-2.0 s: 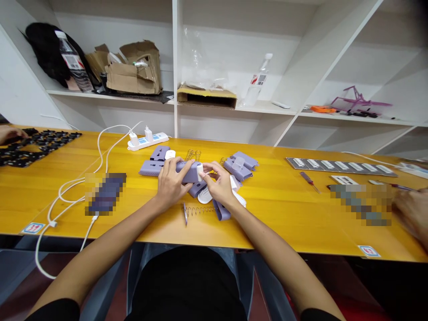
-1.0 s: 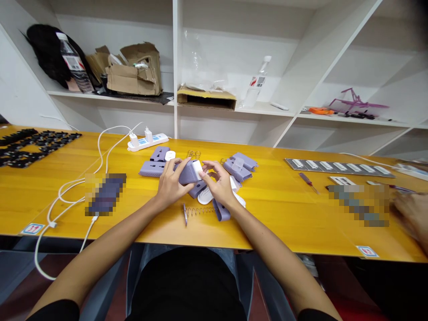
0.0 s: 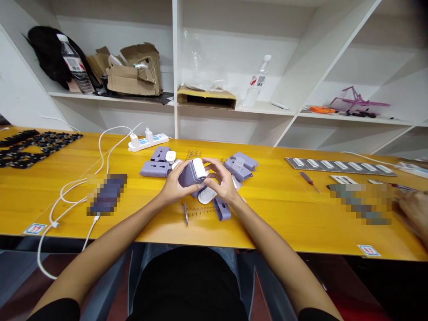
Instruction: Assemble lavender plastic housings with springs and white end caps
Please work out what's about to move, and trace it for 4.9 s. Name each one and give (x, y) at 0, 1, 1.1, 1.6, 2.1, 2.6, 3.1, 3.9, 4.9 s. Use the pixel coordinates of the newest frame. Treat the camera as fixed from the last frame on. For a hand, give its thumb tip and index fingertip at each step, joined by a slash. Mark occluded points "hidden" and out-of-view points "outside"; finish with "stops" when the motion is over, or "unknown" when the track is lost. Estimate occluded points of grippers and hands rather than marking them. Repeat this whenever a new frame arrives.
long lavender housing with white roller: (191, 173) (190, 167) (190, 168) (190, 169) (191, 174) (190, 173) (189, 172) (188, 173) (198, 166)
clear plastic cap: hidden hidden hidden (233, 164) (209, 167) (205, 169) (203, 170) (200, 171) (215, 161)
left hand: (203, 186)/(196, 162) (198, 177)/(193, 159) (197, 175)/(191, 158) (200, 179)/(191, 159) (202, 185)/(195, 159) (197, 182)/(193, 159) (194, 180)/(192, 158) (194, 181)/(192, 159) (196, 179)/(190, 153)
right hand: (204, 179)/(202, 161) (221, 159)/(217, 157) (226, 156)/(225, 154) (229, 166)/(231, 157) (208, 181)/(208, 156) (202, 187)/(203, 159) (199, 183)/(203, 156) (196, 186)/(199, 158) (206, 168)/(214, 148)

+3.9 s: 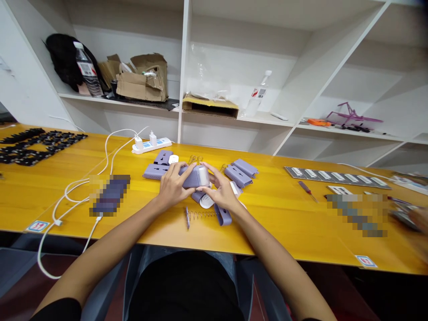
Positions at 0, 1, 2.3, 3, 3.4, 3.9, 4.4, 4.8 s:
long lavender housing with white roller: (191, 177) (201, 171) (193, 175) (196, 177) (197, 178) (196, 177) (196, 176) (191, 172)
clear plastic cap: (203, 176) (218, 166) (183, 181) (184, 183) (184, 182) hidden hidden hidden
short lavender end housing: (223, 215) (223, 215) (223, 215) (221, 218) (220, 222) (203, 214) (199, 217) (217, 194)
coil spring with lavender plate: (200, 216) (200, 216) (200, 216) (200, 216) (195, 217) (188, 207) (185, 210) (194, 195)
left hand: (197, 185)/(196, 164) (199, 183)/(194, 158) (196, 180)/(187, 166) (200, 186)/(191, 168) (200, 186)/(192, 168) (200, 185)/(191, 168) (198, 184)/(190, 168) (195, 179)/(185, 163)
right hand: (199, 189)/(202, 163) (209, 173)/(217, 154) (212, 180)/(211, 182) (214, 218)/(217, 206) (213, 223)/(218, 212) (197, 216)/(207, 207) (194, 233)/(198, 210) (216, 210)/(209, 188)

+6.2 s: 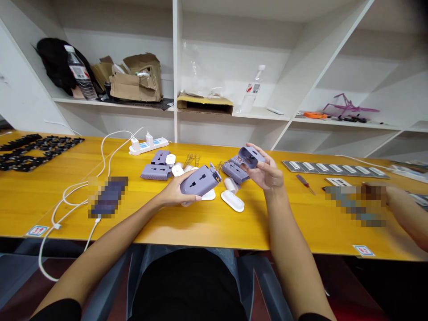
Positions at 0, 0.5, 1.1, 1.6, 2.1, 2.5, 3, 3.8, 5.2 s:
short lavender end housing: (251, 157) (250, 158) (250, 159) (250, 159) (245, 161) (234, 167) (220, 175) (215, 175) (216, 166)
coil spring with lavender plate: (225, 167) (225, 169) (225, 169) (225, 170) (223, 172) (220, 174) hidden hidden hidden
right hand: (255, 162)/(246, 145) (252, 166)/(247, 145) (252, 168)/(247, 146) (252, 169)/(246, 146) (245, 170)/(241, 148) (235, 177)/(230, 153) (222, 191)/(214, 162) (218, 191)/(210, 163) (216, 169)/(214, 154)

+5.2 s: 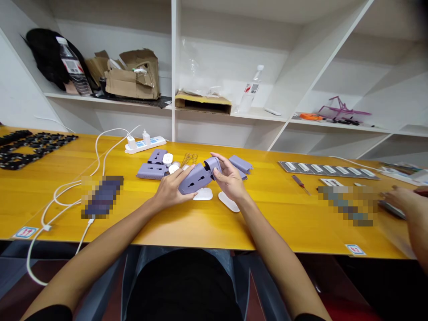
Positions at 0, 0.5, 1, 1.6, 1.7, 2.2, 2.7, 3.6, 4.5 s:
right hand: (213, 169)/(212, 154) (215, 166)/(215, 151) (216, 167)/(213, 152) (217, 168)/(214, 155) (217, 169)/(215, 156) (213, 174)/(214, 156) (210, 174)/(212, 157) (205, 178)/(205, 158) (210, 168)/(215, 154)

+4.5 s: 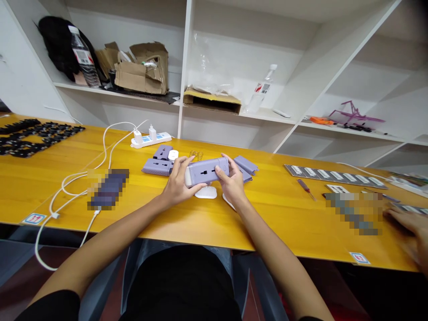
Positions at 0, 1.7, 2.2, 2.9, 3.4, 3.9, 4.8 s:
long lavender housing with white roller: (203, 172) (174, 172) (183, 180) (186, 183) stops
clear plastic cap: (188, 177) (164, 153) (180, 160) (183, 163) stops
short lavender end housing: (223, 167) (181, 188) (185, 200) (190, 204) (186, 206) stops
white oval brush pad: (206, 193) (207, 188) (212, 181) (198, 183) stops
left hand: (204, 184)/(196, 157) (169, 151)/(178, 158) (187, 164)/(185, 159) (191, 172)/(185, 157) stops
right hand: (216, 166)/(222, 153) (208, 194)/(208, 187) (211, 175)/(206, 171) (197, 180)/(199, 177) stops

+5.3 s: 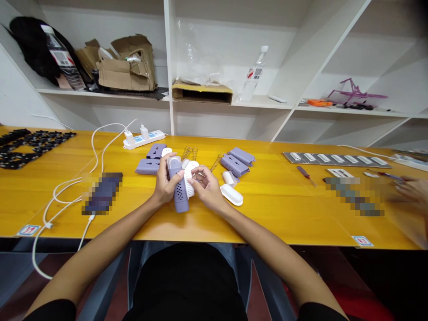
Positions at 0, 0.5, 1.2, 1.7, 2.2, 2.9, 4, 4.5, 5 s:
long lavender housing with white roller: (179, 185) (173, 183) (175, 184) (174, 171) (189, 161) (203, 165) (190, 162) (248, 138) (254, 148)
clear plastic cap: (175, 162) (166, 157) (175, 159) (157, 156) (170, 156) (187, 167) (172, 161) (235, 131) (244, 145)
short lavender end housing: (182, 206) (175, 198) (176, 202) (187, 185) (212, 166) (225, 162) (212, 163) (263, 149) (267, 153)
white oval brush pad: (189, 182) (183, 178) (187, 179) (182, 165) (196, 153) hidden (194, 152) (255, 132) (261, 143)
left hand: (182, 173)/(176, 156) (170, 159)/(176, 160) (178, 162)/(181, 160) unknown
right hand: (187, 180)/(192, 175) (184, 196)/(185, 169) (184, 195)/(189, 164) (180, 198)/(186, 165) (201, 171)/(208, 157) (224, 151)/(224, 162) (208, 167)/(212, 154) (253, 149)/(262, 140) (258, 154)/(268, 148)

